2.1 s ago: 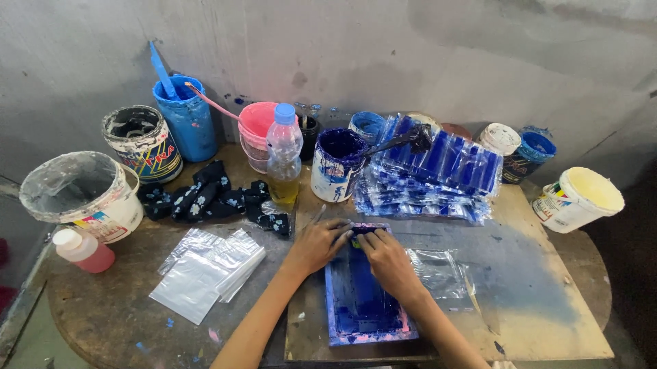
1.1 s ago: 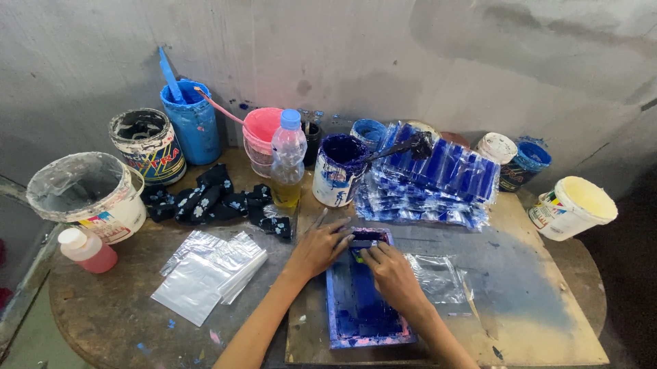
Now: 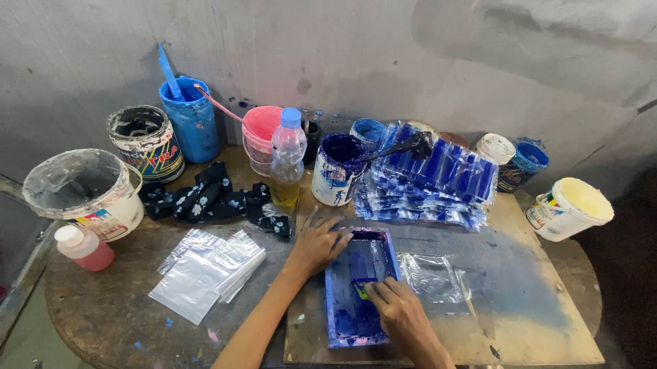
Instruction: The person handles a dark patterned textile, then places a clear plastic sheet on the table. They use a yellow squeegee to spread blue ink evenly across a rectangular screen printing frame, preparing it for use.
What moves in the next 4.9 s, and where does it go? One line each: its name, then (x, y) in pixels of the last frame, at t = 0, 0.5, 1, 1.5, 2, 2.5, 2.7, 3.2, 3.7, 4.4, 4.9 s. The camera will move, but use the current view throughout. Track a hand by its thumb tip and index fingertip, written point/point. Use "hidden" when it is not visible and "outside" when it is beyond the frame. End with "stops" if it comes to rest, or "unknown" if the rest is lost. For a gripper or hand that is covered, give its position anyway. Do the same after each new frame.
yellow squeegee: (362, 289) (367, 306) (381, 288) (371, 302) (369, 303) (366, 292) (363, 285) (361, 261) (362, 236) (374, 306) (363, 267)
right hand: (377, 304)/(367, 285) (380, 329)/(370, 306) (389, 287)/(383, 270) (374, 298)/(366, 289) (367, 304)/(362, 287) (364, 294)/(358, 275) (362, 286)/(357, 267) (360, 261)/(357, 250) (361, 238)/(360, 228) (372, 312)/(369, 295) (365, 270)/(361, 257)

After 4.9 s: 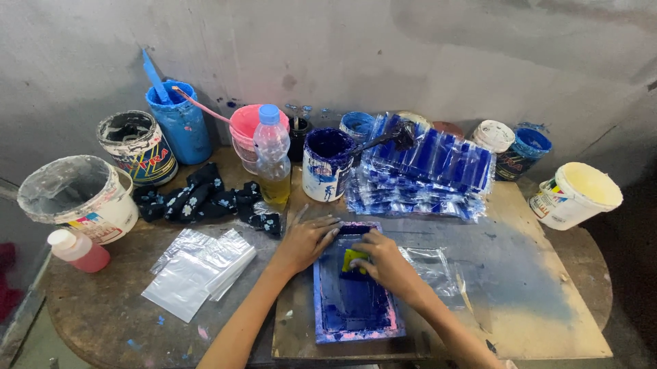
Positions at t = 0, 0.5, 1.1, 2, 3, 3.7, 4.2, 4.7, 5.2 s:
yellow squeegee: (353, 262) (348, 235) (349, 232) (348, 235) (349, 237) (349, 233) (350, 234) (348, 234) (348, 251)
right hand: (355, 265)/(351, 253) (349, 236)/(347, 228) (355, 237)/(352, 233) (354, 239)/(355, 242) (353, 240)/(355, 243) (355, 239)/(353, 240) (356, 240)/(353, 237) (356, 239)/(352, 236) (360, 255)/(354, 255)

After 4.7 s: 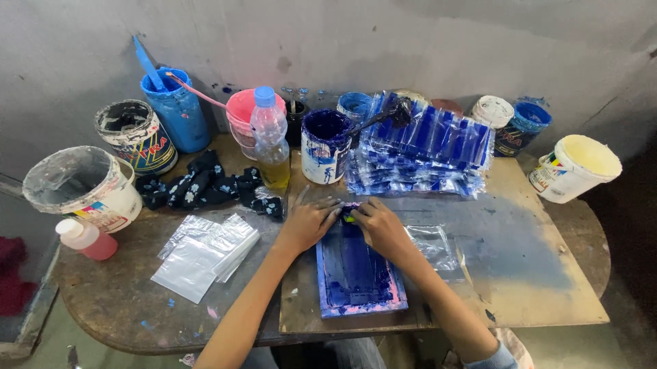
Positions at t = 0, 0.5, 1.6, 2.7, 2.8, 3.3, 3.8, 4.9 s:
yellow squeegee: (350, 215) (350, 232) (366, 224) (375, 214) stops
left hand: (345, 207)/(340, 211) (344, 207)/(342, 206) (341, 215)/(342, 192) (328, 211)/(303, 230) (330, 213)/(310, 224) (328, 213)/(312, 212) (326, 221)/(306, 235) (328, 222)/(315, 206)
right hand: (358, 219)/(354, 217) (362, 235)/(356, 235) (376, 228)/(368, 218) (385, 207)/(371, 208) (385, 209)/(371, 210) (392, 208)/(376, 206) (390, 204)/(380, 196) (389, 233)/(383, 199)

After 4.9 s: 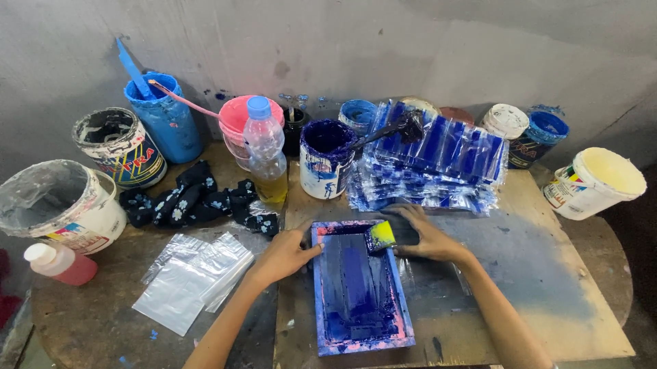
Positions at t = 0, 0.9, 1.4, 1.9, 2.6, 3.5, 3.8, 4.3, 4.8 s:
right hand: (394, 254)/(388, 216) (396, 255)/(393, 242) (400, 252)/(396, 241) (403, 253)/(397, 246) (398, 253)/(394, 247) (398, 250)/(392, 245) (400, 250)/(394, 246) stops

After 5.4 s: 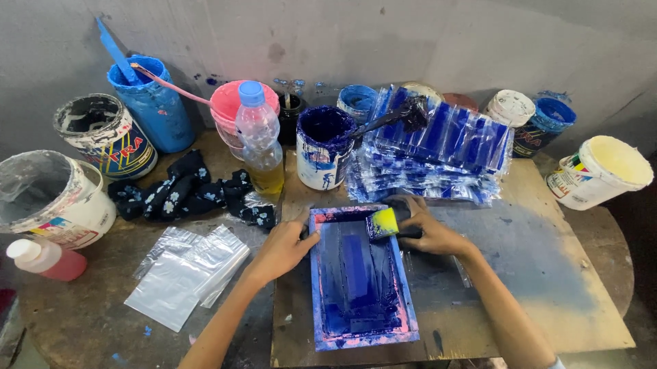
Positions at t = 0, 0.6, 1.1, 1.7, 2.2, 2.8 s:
yellow squeegee: (382, 224) (382, 224) (376, 200) (299, 155) (296, 159) (299, 164)
blue-inked screen printing frame: (361, 276) (361, 273) (355, 259) (277, 233) (273, 237) (274, 241)
clear plastic sheet: (430, 270) (430, 270) (430, 270) (394, 266) stops
left hand: (321, 231)/(308, 212) (318, 234)/(304, 213) (316, 226)/(300, 202) (216, 194)/(218, 165) stops
right hand: (402, 241)/(396, 239) (408, 244)/(398, 240) (400, 243)/(389, 238) (395, 241)/(379, 238) (380, 258)/(377, 247) (373, 273)/(368, 249)

